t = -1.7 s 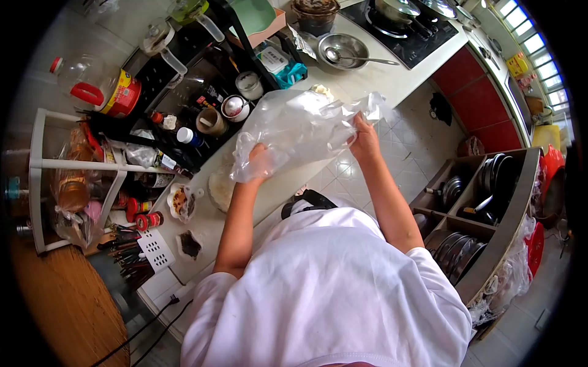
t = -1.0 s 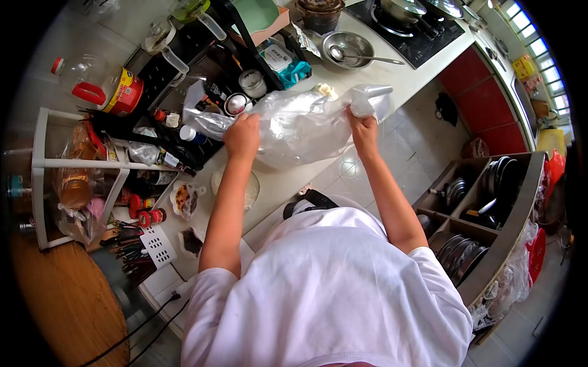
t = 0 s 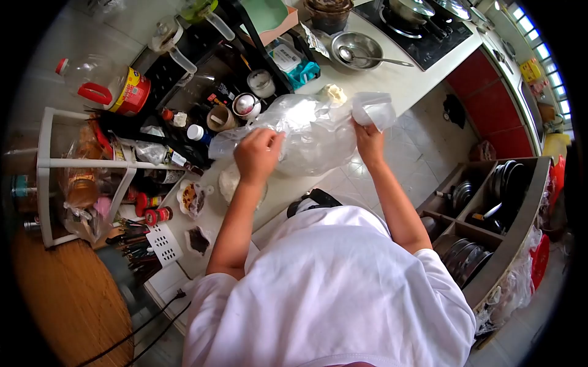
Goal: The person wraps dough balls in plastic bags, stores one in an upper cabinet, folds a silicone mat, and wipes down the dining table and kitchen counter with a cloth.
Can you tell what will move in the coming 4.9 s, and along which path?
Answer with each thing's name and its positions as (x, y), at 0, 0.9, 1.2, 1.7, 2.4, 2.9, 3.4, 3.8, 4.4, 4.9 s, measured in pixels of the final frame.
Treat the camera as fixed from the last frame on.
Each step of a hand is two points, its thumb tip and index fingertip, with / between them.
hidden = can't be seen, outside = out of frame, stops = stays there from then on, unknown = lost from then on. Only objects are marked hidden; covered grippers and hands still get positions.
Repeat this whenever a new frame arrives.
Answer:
translucent bag of plastic bags: (311, 136) (313, 127) (322, 128) (336, 129) (301, 141) (321, 141) (325, 141) (330, 142) (339, 143) (331, 134)
single clear plastic bag: hidden (229, 143) (242, 145) (241, 133) (257, 154) (250, 154) (242, 164) (225, 119) (279, 131) (272, 129)
left hand: (280, 136)/(273, 138) (153, 117)/(161, 123) (227, 128)/(212, 105) (190, 118)/(191, 106) (360, 129)/(339, 80) (294, 151)/(283, 134) (207, 163)/(204, 156) (189, 184)/(188, 181) (316, 189)/(323, 193) (344, 185)/(337, 132)
right hand: (354, 121)/(355, 115) (373, 123)/(374, 114) (379, 115)/(378, 116) (386, 120)/(384, 121) (361, 128)/(352, 121) (363, 132)/(356, 127) unknown

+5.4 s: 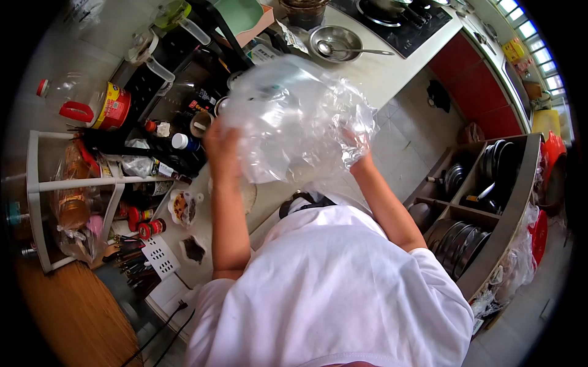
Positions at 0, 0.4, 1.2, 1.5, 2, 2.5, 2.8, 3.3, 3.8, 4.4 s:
translucent bag of plastic bags: (312, 124) (319, 133) (328, 129) (331, 146) (344, 153) (392, 157) (347, 142) (333, 129) (327, 138) (327, 135)
single clear plastic bag: (266, 115) (282, 94) (281, 115) (268, 74) (286, 89) (292, 109) (273, 101) (284, 109) stops
left hand: (240, 126)/(235, 112) (278, 146)/(274, 126) (264, 133)/(267, 110) (257, 107)/(244, 94) (289, 110)/(265, 95) (273, 124)/(264, 114) (244, 111)/(231, 98) (329, 148)/(341, 125) (296, 167)/(289, 166) (253, 139)/(266, 127)
right hand: (344, 127)/(341, 120) (340, 129)/(335, 123) (367, 139)/(368, 133) (387, 144)/(384, 137) (398, 151)/(393, 144) (451, 150)/(442, 142) (403, 123)/(393, 119) (384, 140)/(362, 126) (360, 134)/(358, 129) (379, 122)/(369, 118)

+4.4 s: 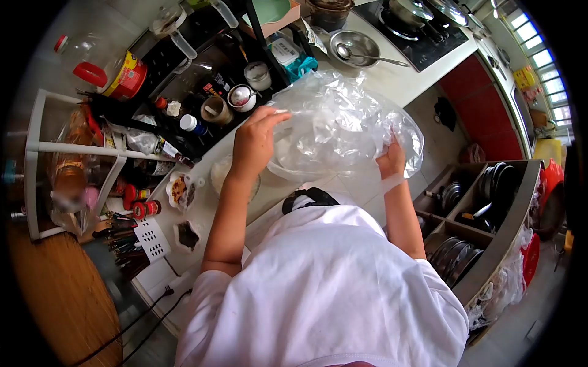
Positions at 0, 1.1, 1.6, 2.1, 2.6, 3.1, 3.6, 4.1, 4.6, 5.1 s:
translucent bag of plastic bags: (340, 133) (322, 125) (317, 150) (320, 147) (368, 127) (361, 173) (380, 208) (338, 252) (193, 283) (179, 333)
left hand: (270, 125)/(284, 116) (337, 171)/(353, 153) (275, 137)/(273, 110) (251, 132)/(256, 141) (352, 172)/(363, 136) (372, 114)/(369, 124) (387, 188)/(388, 184) (320, 225)/(316, 248) (136, 341)/(124, 339) (116, 316)/(110, 302)
right hand: (390, 129)/(380, 124) (307, 159)/(297, 140) (304, 166)/(298, 137) (375, 148)/(370, 139) (351, 171)/(340, 162) (383, 134)/(387, 115) (384, 164)/(375, 154) (330, 176)/(321, 186) (121, 132)/(123, 149) (99, 340)/(92, 334)

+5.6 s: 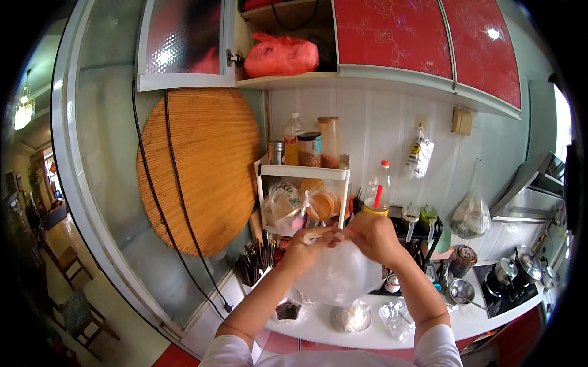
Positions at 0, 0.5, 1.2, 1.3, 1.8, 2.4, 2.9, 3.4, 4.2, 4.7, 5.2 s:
translucent bag of plastic bags: (335, 272) (331, 273) (346, 213) (344, 209) (265, 56) (253, 30) (258, 35) (259, 44) hidden hidden hidden
red cabinet door with silver backing: (186, 41) (186, 41) (186, 41) (186, 41) (186, 41) (186, 41) (186, 41) (186, 46) (251, 60) hidden hidden
left hand: (331, 234)/(337, 227) (329, 232)/(330, 230) (333, 241)/(336, 200) (332, 232)/(336, 203) (247, 80)/(242, 67) (263, 34)/(260, 28) (283, 44)/(276, 43) (168, 65)/(151, 57) (309, 48)/(295, 27) (350, 99)/(337, 65) (358, 105)/(344, 74)
right hand: (347, 231)/(352, 232) (338, 229)/(332, 229) (355, 167)/(348, 172) (351, 162)/(342, 170) (393, 175)/(390, 157) (422, 235)/(421, 222) (416, 236)/(415, 225) (393, 257)/(388, 249) (396, 292)/(391, 286) (405, 325)/(404, 322) (418, 330)/(417, 328)

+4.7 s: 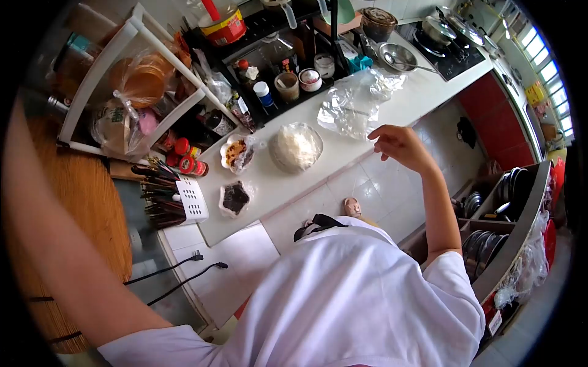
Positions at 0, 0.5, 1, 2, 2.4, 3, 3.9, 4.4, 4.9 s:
single clear plastic bag: (354, 106) (354, 106) (357, 100) (363, 104) (360, 112) (369, 101) (365, 103) stops
right hand: (378, 145)/(372, 140) (386, 128)/(383, 124) (387, 69)/(385, 61) (406, 110)/(401, 110) (403, 116)/(401, 119) (398, 98)/(401, 109) (396, 106)/(394, 110) (397, 112)/(404, 109) (397, 109)/(396, 113)

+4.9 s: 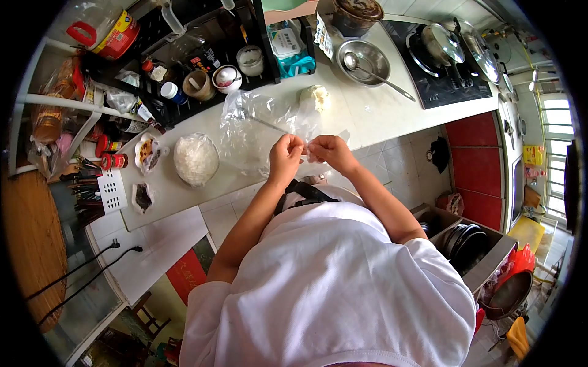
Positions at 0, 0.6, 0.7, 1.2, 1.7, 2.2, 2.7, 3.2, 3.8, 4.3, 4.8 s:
single clear plastic bag: (269, 128) (274, 132) (274, 131) (297, 138) (271, 120) (273, 125) (277, 122) (291, 123) (295, 120) (336, 146) (287, 174)
white dough ball: (314, 99) (314, 99) (314, 99) (314, 99) (314, 99) (309, 97) (341, 100) (325, 126) (290, 100) (294, 123) (252, 203)
left hand: (301, 146)/(302, 144) (309, 148)/(310, 150) (307, 145)/(309, 148) (261, 132)/(266, 134) (226, 142)/(227, 137) (241, 148)/(232, 116) (245, 143)/(236, 111) (267, 142)/(266, 108) (341, 190)/(363, 166) (282, 143)/(248, 106) (275, 213)/(228, 200)
right hand: (310, 148)/(309, 151) (307, 156)/(319, 155) (313, 150)/(325, 150) (338, 143)/(334, 140) (346, 101)/(342, 98) (305, 109)/(307, 85) (351, 96)/(348, 90) (330, 121)/(315, 111) (303, 82)/(280, 83) (298, 113)/(281, 110) (257, 193)/(248, 195)

